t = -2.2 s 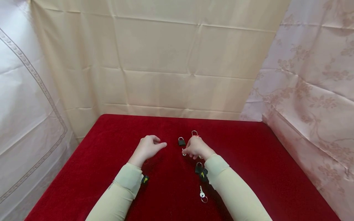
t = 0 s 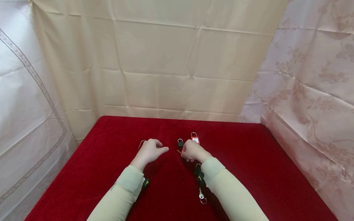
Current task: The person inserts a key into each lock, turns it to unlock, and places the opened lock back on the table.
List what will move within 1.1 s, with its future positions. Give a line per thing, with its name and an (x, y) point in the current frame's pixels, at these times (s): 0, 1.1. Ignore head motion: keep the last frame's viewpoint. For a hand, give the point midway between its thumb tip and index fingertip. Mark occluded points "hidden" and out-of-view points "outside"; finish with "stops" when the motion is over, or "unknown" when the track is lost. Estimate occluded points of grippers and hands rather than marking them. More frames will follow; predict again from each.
small silver key: (180, 152) (193, 138)
right hand: (184, 156) (194, 143)

